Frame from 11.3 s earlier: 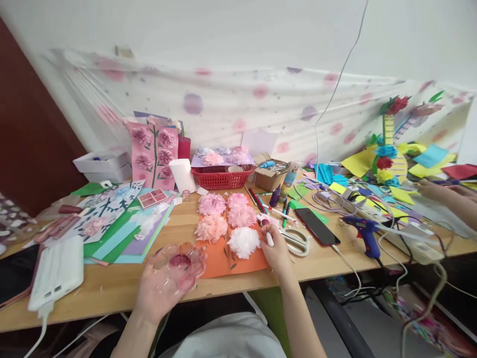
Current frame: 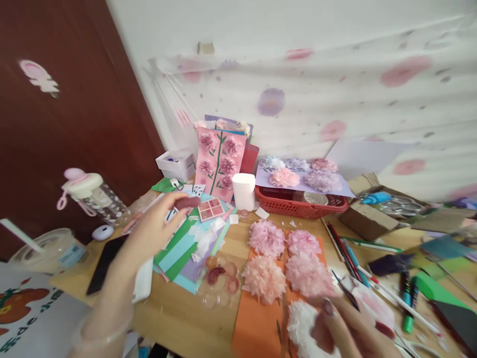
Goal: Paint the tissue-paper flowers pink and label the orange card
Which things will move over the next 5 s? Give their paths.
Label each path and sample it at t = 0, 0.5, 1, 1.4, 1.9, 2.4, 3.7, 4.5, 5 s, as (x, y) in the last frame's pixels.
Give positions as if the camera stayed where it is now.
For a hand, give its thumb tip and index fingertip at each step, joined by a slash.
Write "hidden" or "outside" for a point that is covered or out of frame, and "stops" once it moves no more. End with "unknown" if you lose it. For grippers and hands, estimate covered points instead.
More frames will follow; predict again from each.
dark red lip gloss bottle: (194, 202) outside (312, 352) (286, 331) (282, 324) (257, 292) (259, 345) outside outside
dark red lip gloss cap with applicator: (182, 204) outside (298, 344) (271, 323) (240, 298) (219, 287) outside outside outside
left hand: (185, 211)/(187, 202) outside/(289, 357) (305, 349)/(304, 353) (264, 291)/(262, 336) (231, 285)/(241, 300) (220, 303)/(227, 283) (192, 294)/(186, 308) outside outside

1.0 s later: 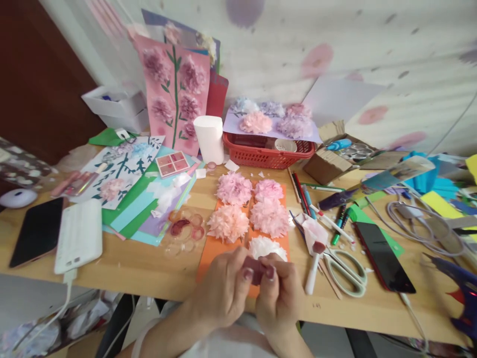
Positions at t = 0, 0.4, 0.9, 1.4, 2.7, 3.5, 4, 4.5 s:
dark red lip gloss bottle: (262, 271) (240, 262) (236, 256) (214, 234) (216, 275) (179, 301) (185, 295) (188, 288)
dark red lip gloss cap with applicator: (251, 268) (229, 257) (196, 242) (172, 235) (220, 305) (166, 347) (146, 310) (183, 323)
left hand: (255, 272)/(255, 274) (223, 232)/(221, 267) (184, 231)/(200, 243) (170, 250)/(182, 231) (152, 246)/(149, 258) (172, 344)/(174, 326) (114, 339)/(172, 296) (191, 327)/(191, 299)
right hand: (266, 263)/(258, 268) (253, 275)/(246, 264) (243, 258)/(237, 248) (213, 244)/(210, 235) (224, 276)/(207, 290) (180, 311)/(174, 307) (181, 307)/(183, 292) (192, 298)/(176, 299)

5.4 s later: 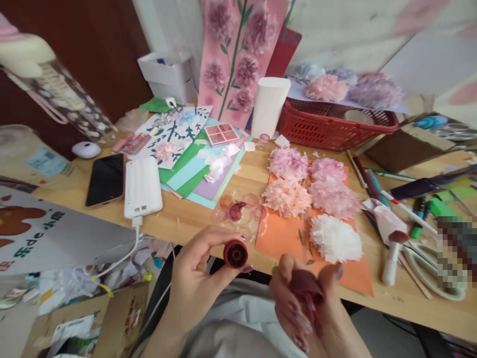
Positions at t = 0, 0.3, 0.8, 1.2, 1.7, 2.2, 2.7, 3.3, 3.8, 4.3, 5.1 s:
dark red lip gloss bottle: (236, 255) (248, 266) (249, 266) (260, 271) (249, 263) (193, 240) (222, 225) (225, 218) (226, 218) (227, 219) (234, 217)
dark red lip gloss cap with applicator: (304, 275) (316, 273) (302, 271) (298, 267) (293, 265) (281, 239) (261, 234) (256, 233) (253, 235) (259, 232) (257, 235)
left hand: (242, 259)/(236, 242) (245, 271)/(249, 252) (244, 271)/(254, 247) (249, 271)/(266, 250) (242, 270)/(254, 250) (214, 238)/(202, 236) (240, 243)/(221, 215) (242, 240)/(223, 206) (242, 236)/(223, 205) (242, 240)/(226, 206) (249, 239)/(233, 203)

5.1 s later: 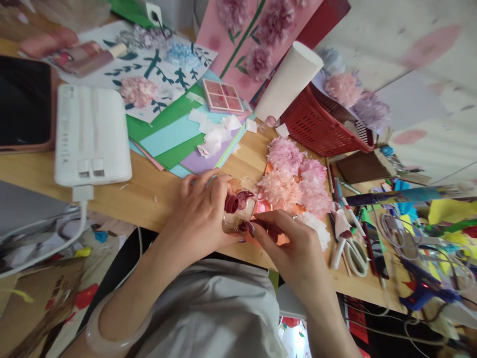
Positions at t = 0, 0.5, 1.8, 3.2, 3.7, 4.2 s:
clear flower-shaped paint palette: (241, 208) (242, 208) (243, 207) (256, 204) stops
dark red lip gloss bottle: (231, 204) (231, 204) (225, 204) (224, 212) (226, 207) (230, 208)
dark red lip gloss cap with applicator: (257, 228) (257, 231) (278, 228) (265, 225) (260, 224) (275, 230)
left hand: (242, 229)/(236, 189) (242, 228)/(235, 194) (239, 231)/(234, 191) (220, 204)/(227, 201) (217, 205)/(233, 194) (241, 238)/(243, 195)
right hand: (255, 225)/(255, 226) (267, 241)/(256, 233) (276, 240)/(281, 222) (273, 214)/(260, 225) (277, 211)/(254, 226) (275, 239)/(279, 225)

